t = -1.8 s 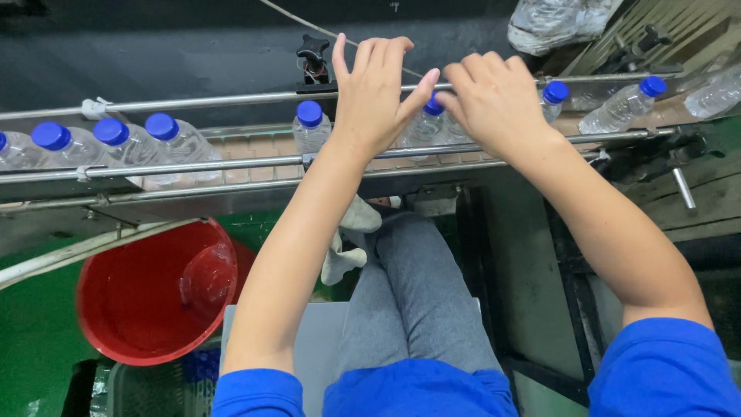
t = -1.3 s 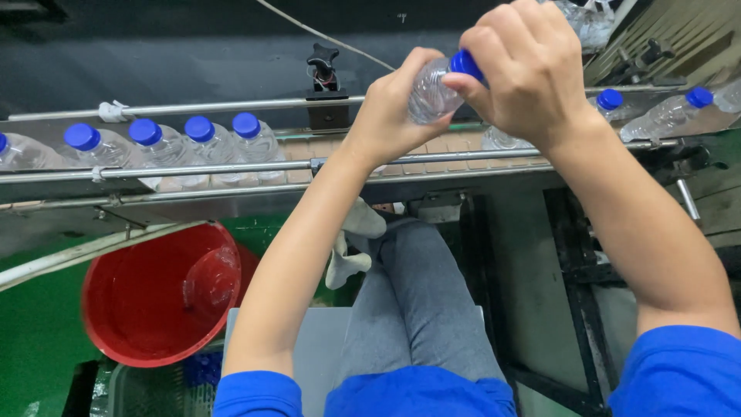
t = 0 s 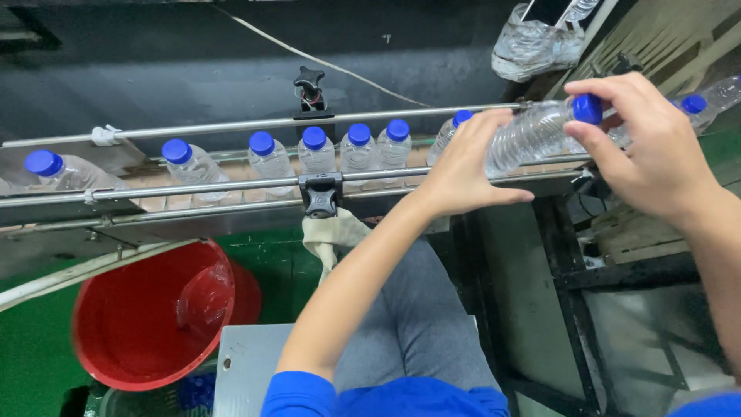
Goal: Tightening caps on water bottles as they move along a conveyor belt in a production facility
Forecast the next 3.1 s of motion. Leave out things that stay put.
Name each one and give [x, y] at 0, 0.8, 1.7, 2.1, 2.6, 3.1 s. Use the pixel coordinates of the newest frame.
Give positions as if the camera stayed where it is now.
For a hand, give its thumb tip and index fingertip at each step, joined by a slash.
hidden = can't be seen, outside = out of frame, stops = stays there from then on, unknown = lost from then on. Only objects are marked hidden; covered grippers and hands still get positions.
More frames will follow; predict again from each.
clear water bottle with blue cap: [538, 131] [573, 159] hidden hidden hidden hidden
clear water bottle with blue cap: hidden hidden [586, 127] [554, 205] [530, 137] [487, 138]
left hand: [526, 190]/[520, 129] [546, 222]/[539, 157] [565, 199]/[539, 139] [557, 239]/[558, 199] [538, 169]/[517, 110] [296, 143]/[287, 112]
right hand: [565, 133]/[568, 93] [618, 123]/[625, 156] [596, 130]/[610, 95] [589, 197]/[610, 188] [560, 101]/[577, 119] [495, 124]/[502, 100]

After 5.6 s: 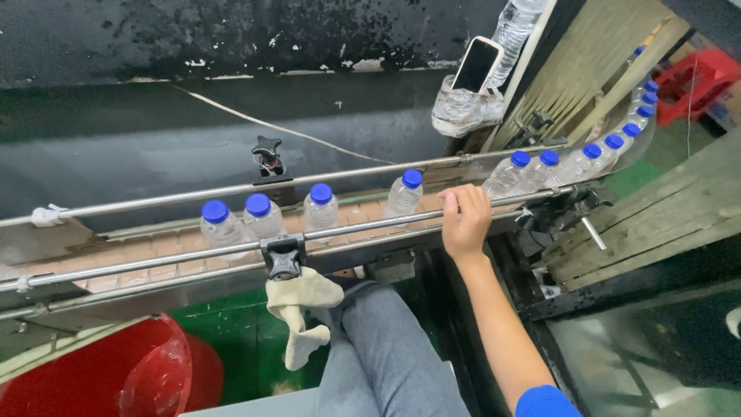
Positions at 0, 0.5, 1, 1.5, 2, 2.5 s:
clear water bottle with blue cap: [264, 222] [322, 210] [413, 195] [471, 261] [386, 164] hidden
clear water bottle with blue cap: [223, 229] [223, 229] [223, 229] [223, 229] [433, 187] [468, 176]
right hand: [450, 191]/[441, 202] [314, 203]/[316, 183] [434, 197]/[444, 172] [485, 263]/[491, 240] [440, 184]/[446, 158] [507, 169]/[492, 142]

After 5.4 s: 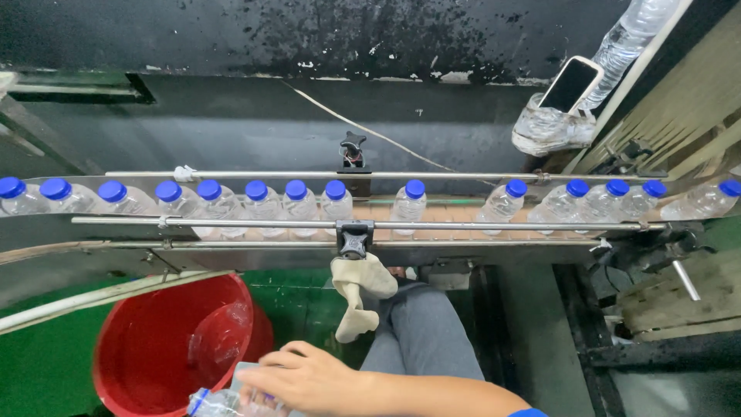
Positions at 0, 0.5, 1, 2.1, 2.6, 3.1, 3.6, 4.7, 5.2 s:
clear water bottle with blue cap: [301, 207] [301, 207] [392, 215] [501, 296] [546, 207] hidden hidden hidden hidden
right hand: [270, 396]/[243, 373] [335, 330]/[318, 302] [396, 203]/[392, 185] [540, 267]/[549, 284] [553, 189]/[577, 185] [473, 204]/[468, 200] [464, 210]/[468, 225] stops

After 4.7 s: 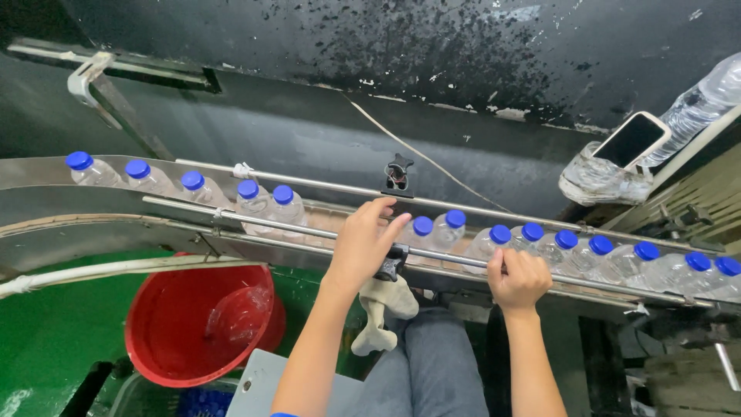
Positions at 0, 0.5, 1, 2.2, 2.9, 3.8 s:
left hand: [406, 217]/[393, 203] [314, 205]/[305, 189] [275, 195]/[276, 168] [356, 203]/[336, 204] [438, 227]/[419, 231] [436, 227]/[418, 230]
right hand: [498, 249]/[501, 265] [499, 248]/[500, 266] [499, 249]/[500, 265] [500, 249]/[503, 267] [514, 251]/[509, 260] [515, 252]/[511, 264]

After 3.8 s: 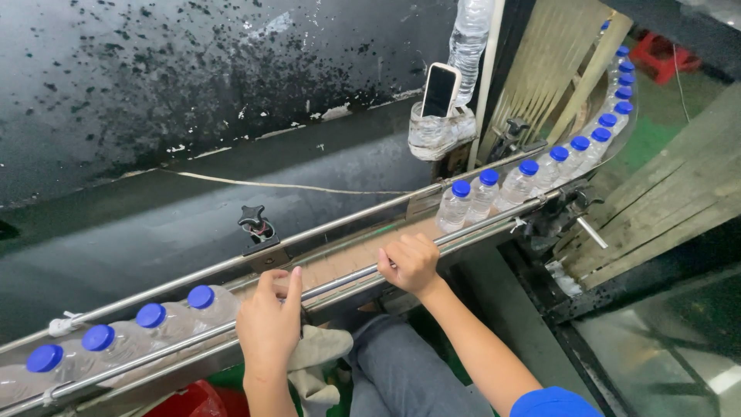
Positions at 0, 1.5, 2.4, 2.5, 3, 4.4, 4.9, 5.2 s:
clear water bottle with blue cap: hidden [68, 381] [68, 381] [68, 381] [68, 381] [289, 295] [330, 286] [346, 269]
left hand: [297, 271]/[289, 280] [316, 268]/[299, 250] [290, 270]/[274, 252] [286, 271]/[265, 257] [268, 267]/[254, 254] [326, 266]/[301, 247] [370, 268]/[343, 230] [378, 253]/[348, 231]
right hand: [384, 249]/[390, 259] [377, 250]/[392, 266] [379, 251]/[387, 260] [378, 251]/[387, 260] [377, 251]/[386, 260] [358, 263]/[355, 251] [328, 259]/[334, 247] [340, 223]/[356, 220]

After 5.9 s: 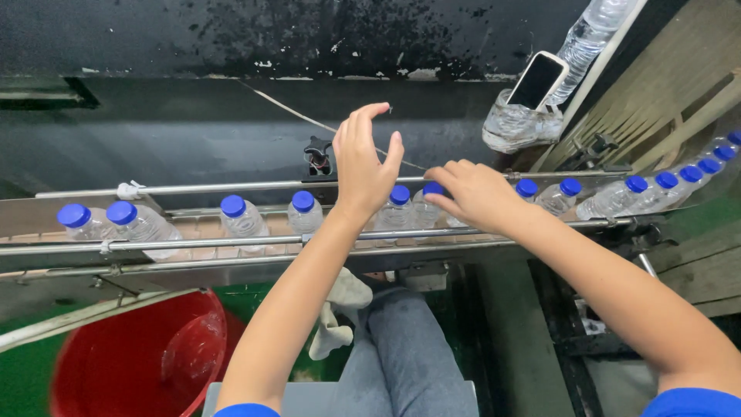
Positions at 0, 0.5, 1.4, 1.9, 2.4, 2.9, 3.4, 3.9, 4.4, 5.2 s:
clear water bottle with blue cap: [427, 208] [455, 168] [403, 155] [402, 210] hidden hidden hidden hidden hidden hidden
left hand: [395, 136]/[388, 107] [450, 202]/[437, 141] [421, 176]/[399, 154] [356, 130]/[378, 122] [391, 158]/[388, 162] [395, 172]/[392, 172] [389, 174]/[389, 175] [391, 171]/[392, 171] [386, 169]/[387, 170] [389, 165]/[376, 170]
right hand: [430, 194]/[436, 179] [461, 147]/[470, 136] [399, 149]/[429, 134] [392, 198]/[410, 184] [411, 201]/[410, 177] [435, 213]/[435, 210] [429, 217]/[439, 238] stops

